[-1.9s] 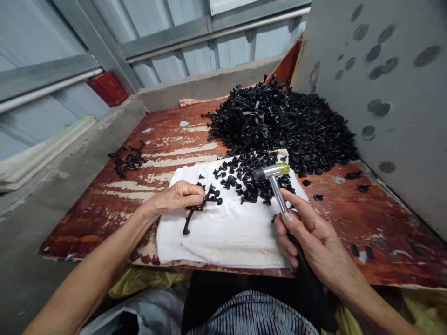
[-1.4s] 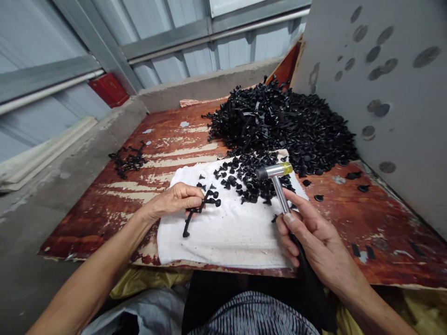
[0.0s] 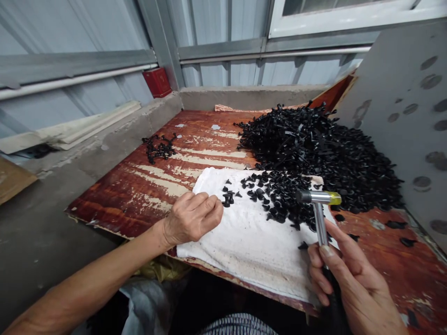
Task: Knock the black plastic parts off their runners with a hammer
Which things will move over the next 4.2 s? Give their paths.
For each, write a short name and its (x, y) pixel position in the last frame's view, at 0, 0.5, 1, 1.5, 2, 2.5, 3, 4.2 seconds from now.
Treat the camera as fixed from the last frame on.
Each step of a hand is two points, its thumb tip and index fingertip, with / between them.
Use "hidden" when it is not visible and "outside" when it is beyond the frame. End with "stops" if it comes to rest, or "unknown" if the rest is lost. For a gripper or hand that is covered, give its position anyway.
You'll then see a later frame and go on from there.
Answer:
small hammer with yellow and black tips: (326, 257) (299, 248) (276, 240) (283, 239) (292, 257) (288, 256) (269, 227) (273, 236)
black plastic runner with parts: (225, 200) (215, 218) (216, 217) (220, 215) (221, 211) (216, 198) (206, 196) (215, 194)
left hand: (213, 209)/(222, 210) (224, 215)/(223, 219) (226, 217)/(221, 214) (228, 205)/(223, 205) (207, 212)/(221, 222) (219, 196)/(212, 201) (206, 194)/(199, 200) (217, 192)/(207, 198)

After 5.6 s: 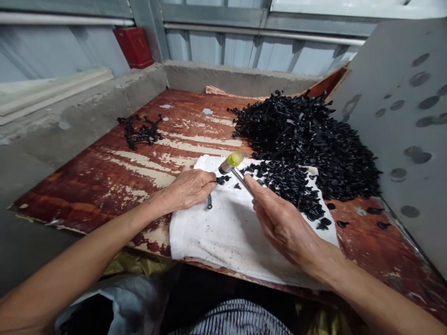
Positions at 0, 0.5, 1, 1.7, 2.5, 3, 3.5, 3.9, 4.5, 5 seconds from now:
small hammer with yellow and black tips: (267, 208) (266, 204) (264, 205) (266, 204) (270, 222) (256, 218) (265, 222) (264, 222) (264, 220) (260, 216)
black plastic runner with parts: (212, 187) (212, 186) (211, 186) (212, 187) (209, 197) (219, 205) (195, 184) stops
left hand: (214, 183)/(205, 192) (216, 183)/(205, 191) (215, 183)/(205, 190) (217, 183)/(205, 191) (216, 194)/(205, 204) (218, 200)/(211, 208) (209, 178)/(207, 178) (206, 175)/(206, 179) stops
right hand: (258, 207)/(242, 177) (259, 201)/(242, 171) (259, 202)/(237, 174) (261, 200)/(243, 171) (254, 200)/(246, 184) (236, 194)/(235, 187) (252, 196)/(250, 188) (253, 198)/(252, 189) (251, 198)/(251, 189) (249, 199)/(240, 182)

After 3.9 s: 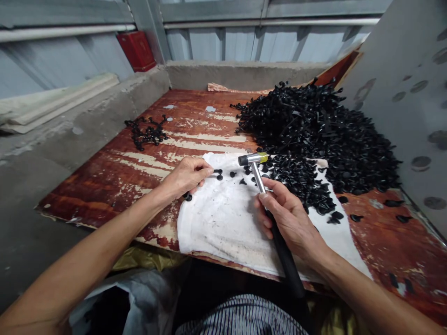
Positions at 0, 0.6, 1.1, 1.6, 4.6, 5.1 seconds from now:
small hammer with yellow and black tips: (270, 216) (270, 214) (266, 210) (263, 199) (389, 261) (391, 260)
right hand: (258, 192)/(257, 184) (256, 192)/(255, 184) (254, 194)/(245, 178) (255, 195)/(240, 163) (399, 246)/(379, 219) (399, 243)/(383, 217)

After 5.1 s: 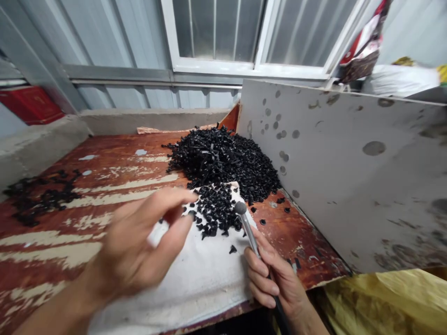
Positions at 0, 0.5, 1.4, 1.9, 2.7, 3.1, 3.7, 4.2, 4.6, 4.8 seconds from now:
small hammer with yellow and black tips: (261, 264) (263, 258) (257, 264) (254, 262) (261, 261) (264, 258) (261, 252) (260, 251) (265, 263) (260, 264)
black plastic runner with parts: hidden hidden hidden hidden hidden hidden hidden (205, 171) (207, 192) (221, 230)
bunch of loose black plastic parts: (213, 208) (216, 208) (199, 219) (197, 218) (192, 220) (197, 217) stops
left hand: (168, 217)/(180, 199) (204, 214)/(211, 204) (170, 267)/(184, 250) (170, 219)/(177, 220) (152, 285)/(177, 262) (180, 231)/(197, 221) (216, 164)/(219, 152) (202, 163)/(202, 166) (199, 193)/(206, 189) (202, 231)/(216, 229)
right hand: (264, 247)/(254, 230) (264, 245)/(260, 228) (255, 249)/(246, 234) (255, 249)/(245, 234) (259, 242)/(248, 226) (262, 243)/(251, 219) (264, 239)/(252, 220) (264, 241)/(252, 222) (262, 241)/(251, 222) (259, 235)/(246, 229)

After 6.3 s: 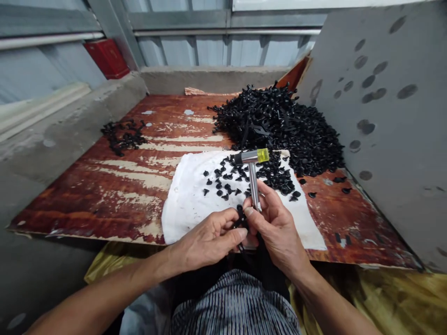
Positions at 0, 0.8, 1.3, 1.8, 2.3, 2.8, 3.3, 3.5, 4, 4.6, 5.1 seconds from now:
small hammer with yellow and black tips: (258, 214) (252, 214) (253, 214) (253, 213) (253, 213) (253, 214) (253, 214) (253, 215) (253, 214) (249, 212) (246, 206)
black plastic runner with parts: (240, 224) (193, 200) (195, 186) (195, 194) (191, 194) (192, 195) (192, 196) (192, 196) (192, 196) (189, 194) (188, 192)
left hand: (257, 233)/(245, 235) (204, 188)/(196, 197) (207, 178)/(201, 185) (209, 186)/(203, 191) (205, 187)/(197, 194) (206, 188)/(198, 193) (204, 187)/(199, 193) (206, 187)/(198, 194) (206, 187)/(197, 194) (201, 186)/(193, 193) (203, 188)/(190, 191)
right hand: (244, 203)/(251, 181) (244, 201)/(241, 186) (243, 201)/(241, 186) (246, 201)/(243, 186) (244, 202)/(244, 186) (245, 202)/(244, 186) (246, 202)/(244, 186) (246, 202)/(245, 186) (245, 202)/(245, 186) (242, 207)/(235, 187) (244, 206)/(226, 177)

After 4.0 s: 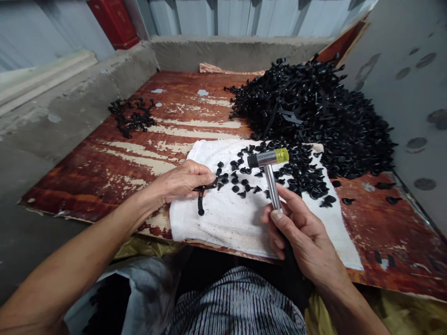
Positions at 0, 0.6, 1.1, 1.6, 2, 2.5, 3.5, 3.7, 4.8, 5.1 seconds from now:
small hammer with yellow and black tips: (279, 221) (274, 217) (272, 211) (285, 214) (269, 211) (272, 206) (263, 181) (261, 181) (273, 211) (274, 209)
black plastic runner with parts: (204, 190) (201, 187) (200, 185) (200, 186) (200, 186) (201, 186) (213, 183) (214, 176) (174, 169) (174, 170)
left hand: (221, 181)/(209, 189) (214, 179)/(205, 186) (217, 182)/(202, 184) (216, 182)/(199, 182) (214, 183)/(200, 184) (211, 179)/(201, 184) (228, 172)/(216, 180) (234, 176)/(230, 168) (183, 160)/(180, 164) (181, 164)/(178, 165)
right hand: (272, 206)/(269, 184) (266, 210)/(257, 184) (267, 209)/(249, 173) (273, 209)/(258, 168) (270, 211)/(248, 174) (270, 206)/(249, 177) (239, 170)/(246, 178) (237, 170)/(244, 177) (258, 197)/(255, 199) (259, 197)/(255, 199)

